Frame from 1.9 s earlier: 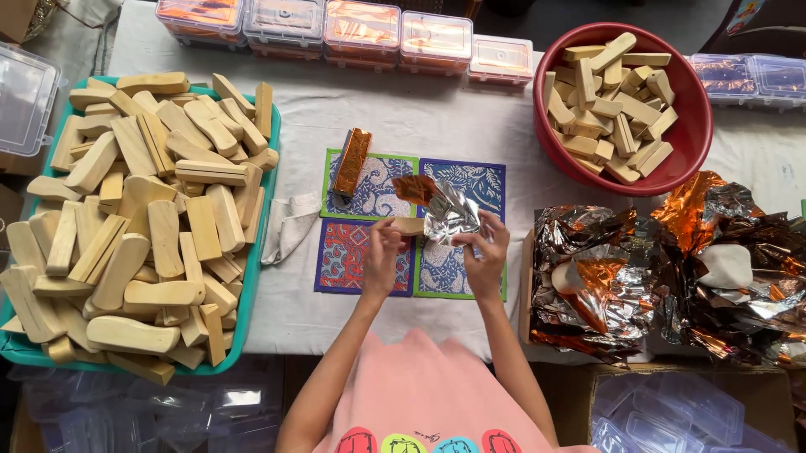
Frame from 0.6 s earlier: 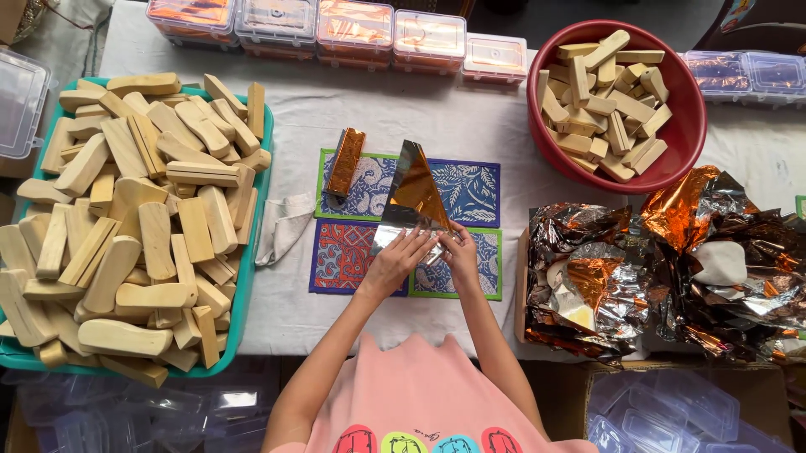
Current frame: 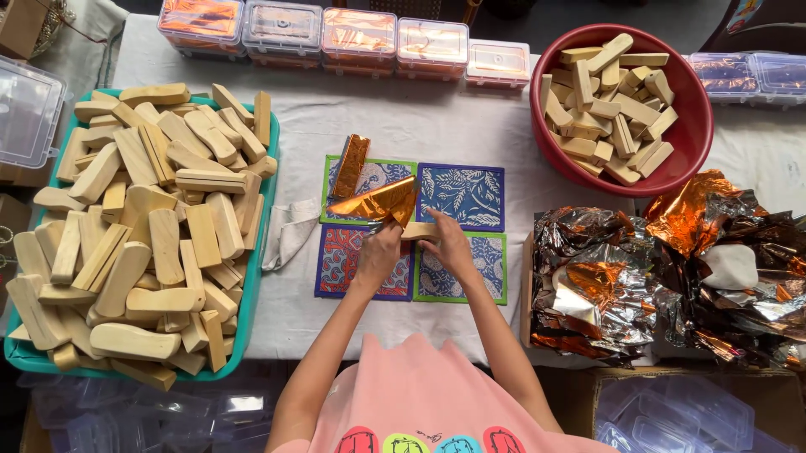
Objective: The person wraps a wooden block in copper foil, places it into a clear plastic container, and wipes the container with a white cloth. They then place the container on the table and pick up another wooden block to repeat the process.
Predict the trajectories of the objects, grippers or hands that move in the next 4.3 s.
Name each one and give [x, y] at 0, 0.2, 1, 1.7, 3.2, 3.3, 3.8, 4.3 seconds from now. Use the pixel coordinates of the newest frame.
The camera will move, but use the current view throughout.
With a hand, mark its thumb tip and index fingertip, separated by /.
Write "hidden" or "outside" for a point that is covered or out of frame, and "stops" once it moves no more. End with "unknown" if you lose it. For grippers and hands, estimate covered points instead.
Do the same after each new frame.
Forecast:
copper foil sheet: [378, 204] [379, 208] [407, 207] [408, 199] [401, 208] [401, 208] [412, 200] [419, 201]
bunch of wooden blocks: [419, 232] [425, 233] [413, 231] [417, 225] [416, 249] stops
left hand: [397, 234]/[399, 231] [399, 241]/[416, 214] [429, 278]/[432, 251] [433, 288]/[437, 267] [410, 266]/[401, 231] [410, 266]/[401, 230] [413, 257]/[413, 233] [405, 255]/[413, 234]
right hand: [420, 243]/[429, 208] [429, 246]/[431, 222] [421, 243]/[421, 221] [426, 231]/[426, 212] [437, 215]/[447, 203] [433, 217]/[448, 204] [438, 221]/[451, 200] [430, 259]/[426, 232]

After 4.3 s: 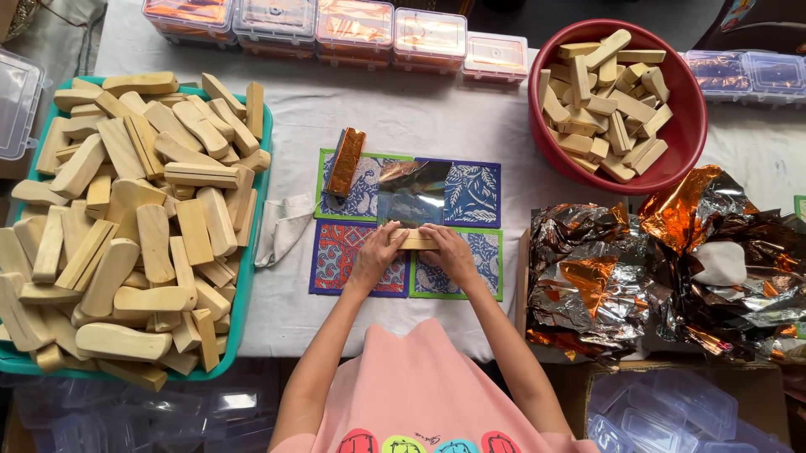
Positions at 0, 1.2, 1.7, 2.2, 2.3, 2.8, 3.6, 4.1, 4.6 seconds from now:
copper foil sheet: [413, 195] [415, 195] [412, 207] stops
left hand: [399, 250]/[407, 229] [402, 255]/[405, 233] [403, 243]/[402, 232] [404, 236]/[404, 226] [415, 245]/[413, 233] [416, 250]/[416, 233] [407, 246]/[415, 219] [407, 242]/[413, 209] [401, 200]/[401, 172]
right hand: [425, 254]/[421, 227] [426, 254]/[428, 228] [429, 244]/[428, 231] [431, 239]/[433, 235] [431, 239]/[432, 236] [424, 247]/[429, 226] [429, 247]/[424, 219] [431, 243]/[424, 202] [432, 241]/[430, 191]

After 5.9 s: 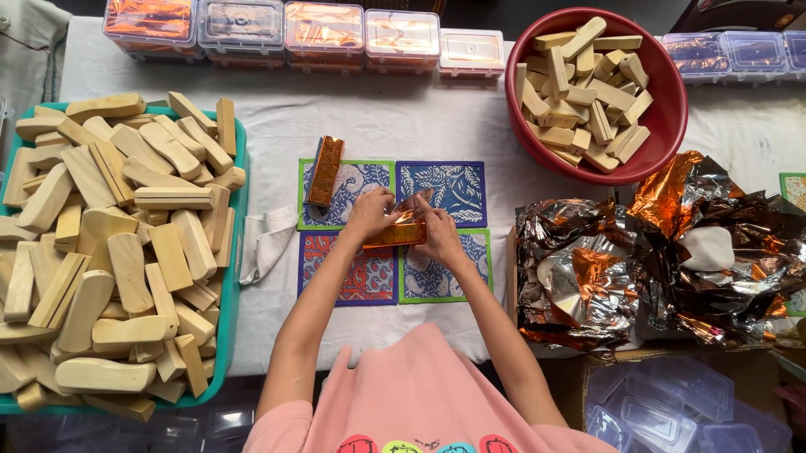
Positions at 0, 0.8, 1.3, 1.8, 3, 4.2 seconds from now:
copper foil sheet: [397, 228] [403, 226] [401, 232] [401, 235] [403, 232] [405, 249]
left hand: [399, 214]/[391, 207] [395, 228]/[399, 213] [388, 226]/[394, 222] [378, 248]/[391, 231] [380, 246]/[392, 232] [390, 250]/[395, 240]
right hand: [415, 247]/[418, 194] [414, 227]/[430, 178] [423, 235]/[412, 225] [417, 244]/[411, 228] [425, 213]/[436, 203] [429, 243]/[426, 236]

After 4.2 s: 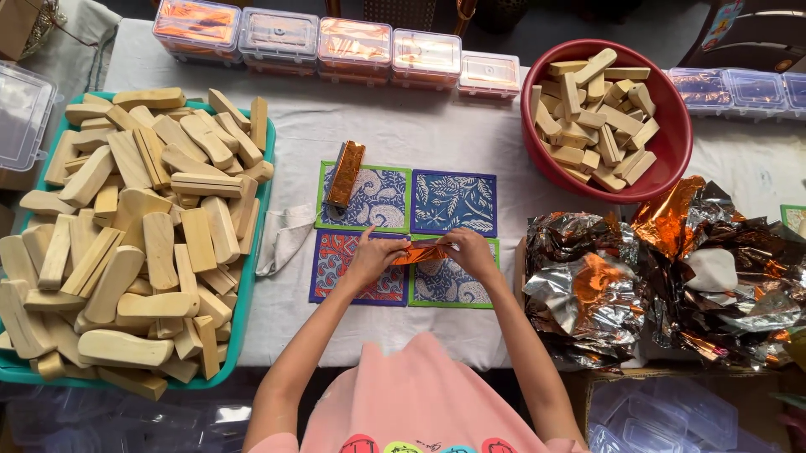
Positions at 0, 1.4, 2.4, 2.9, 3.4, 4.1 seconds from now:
copper foil sheet: [418, 253] [422, 249] [381, 185] [376, 183] [370, 174] [364, 183]
left hand: [403, 253]/[409, 244] [406, 261]/[406, 240] [367, 195]/[358, 191] [363, 194]/[353, 197] [359, 191]/[351, 190] [361, 226]/[350, 211]
right hand: [442, 249]/[440, 242] [450, 235]/[462, 220] [439, 243]/[441, 236] [367, 216]/[376, 199] [366, 207]/[375, 189] [372, 202]/[375, 189]

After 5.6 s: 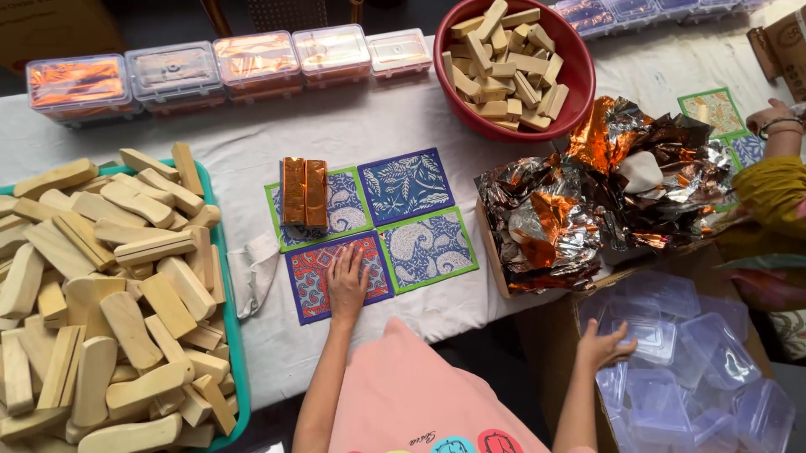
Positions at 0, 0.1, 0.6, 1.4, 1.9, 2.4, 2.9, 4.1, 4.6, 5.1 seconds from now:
clear plastic container: [642, 337] [642, 337] [642, 337] [641, 344] [639, 322] [460, 238] [400, 253] [399, 247] [386, 235] [383, 230]
left hand: [369, 267]/[360, 248] [369, 269]/[360, 250] [368, 276]/[361, 256] [373, 273]/[362, 254] [376, 274]/[363, 254] [365, 265]/[360, 256] [378, 260]/[356, 248] [389, 276]/[383, 269] [376, 261]/[376, 241] [371, 249]/[364, 238]
right hand: [595, 320]/[629, 321] [592, 328]/[628, 332] [607, 339]/[667, 352] [590, 372]/[585, 336] [649, 330]/[671, 300] [483, 229]/[500, 189] [415, 249]/[425, 218] [400, 250]/[412, 219] [410, 245]/[404, 227] [409, 236]/[413, 231]

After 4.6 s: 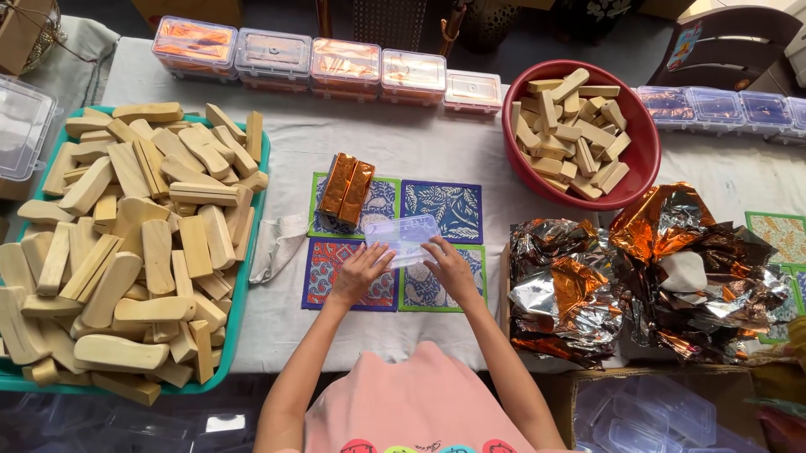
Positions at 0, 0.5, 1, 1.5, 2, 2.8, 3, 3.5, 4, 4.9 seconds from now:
clear plastic container: [402, 242] [401, 236] [410, 233] [414, 229] [426, 223] [426, 223] [426, 223] [408, 220] [401, 224] [406, 231]
white cloth: [277, 245] [277, 245] [277, 245] [277, 245] [281, 244] [390, 247] [426, 240] [420, 237] [416, 249] [420, 245]
left hand: [388, 267]/[394, 248] [387, 255]/[384, 242] [394, 257]/[395, 245] [395, 212]/[389, 184] [304, 250]/[270, 235] [387, 241]/[374, 230] [422, 237]/[416, 223] [401, 235]/[378, 214] [398, 265]/[382, 234] [397, 267]/[380, 234]
right hand: [424, 263]/[424, 244] [427, 255]/[432, 252] [417, 266]/[451, 227] [421, 275]/[422, 253] [423, 277]/[425, 256] [432, 255]/[432, 237] [444, 246]/[432, 237] [434, 233]/[432, 195] [419, 257]/[420, 232] [415, 259]/[413, 254]

